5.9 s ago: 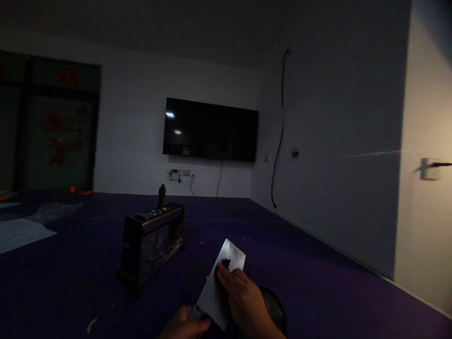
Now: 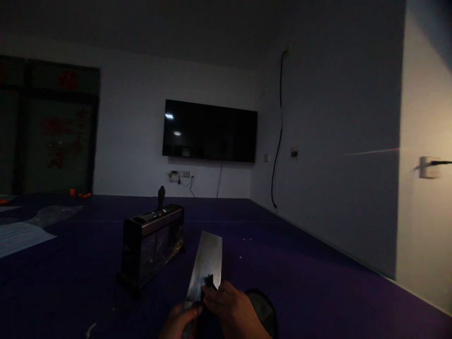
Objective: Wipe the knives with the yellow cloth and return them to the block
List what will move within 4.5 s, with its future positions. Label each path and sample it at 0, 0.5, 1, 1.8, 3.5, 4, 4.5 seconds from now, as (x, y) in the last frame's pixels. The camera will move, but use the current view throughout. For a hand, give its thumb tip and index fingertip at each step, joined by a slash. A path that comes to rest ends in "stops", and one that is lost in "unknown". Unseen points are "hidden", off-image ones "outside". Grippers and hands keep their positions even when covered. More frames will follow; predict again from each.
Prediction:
dark gray and yellow cloth: (258, 307) (264, 308) (261, 307) (230, 311) (262, 309) (232, 315) (261, 309)
right hand: (208, 310)/(200, 305) (232, 290)/(214, 275) (230, 294)/(210, 283) (236, 292)/(215, 278) (224, 298)/(206, 290) (234, 295)/(213, 280) (223, 308)/(203, 301)

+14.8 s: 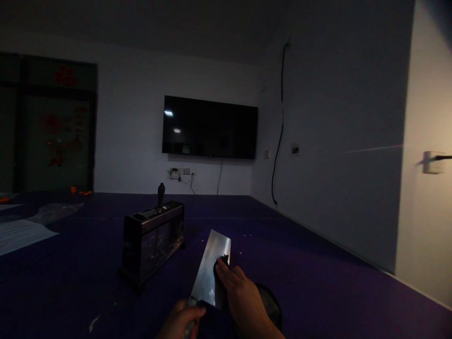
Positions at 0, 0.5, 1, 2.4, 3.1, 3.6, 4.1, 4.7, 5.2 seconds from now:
steel cleaver: (210, 271) (213, 276) hidden (215, 269) (204, 269) (213, 270) (212, 268) (198, 262) (204, 266)
dark gray and yellow cloth: (264, 303) (263, 303) (261, 302) (256, 303) (255, 304) (253, 303) (252, 301) (257, 304) (259, 304)
right hand: (234, 289)/(214, 268) (232, 288)/(213, 272) (225, 291)/(208, 275) (217, 299)/(200, 286) (214, 302)/(200, 293) (204, 310)/(195, 293) (205, 312)/(195, 293) (219, 298)/(202, 287) (227, 295)/(207, 282)

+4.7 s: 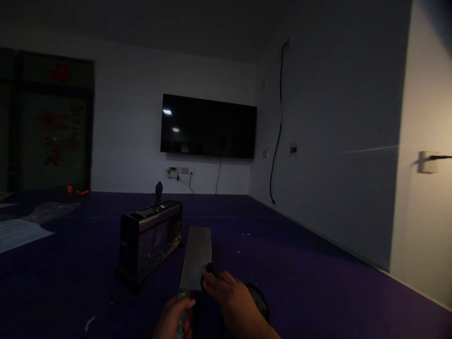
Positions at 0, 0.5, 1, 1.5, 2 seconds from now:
steel cleaver: (196, 261) (202, 264) (208, 268) (211, 255) (163, 176)
dark gray and yellow cloth: (254, 301) (256, 301) (229, 302) (239, 299) (238, 318)
right hand: (216, 296)/(200, 285) (225, 293)/(205, 280) (237, 284)/(218, 261) (254, 273)/(241, 250) (245, 281)/(230, 264)

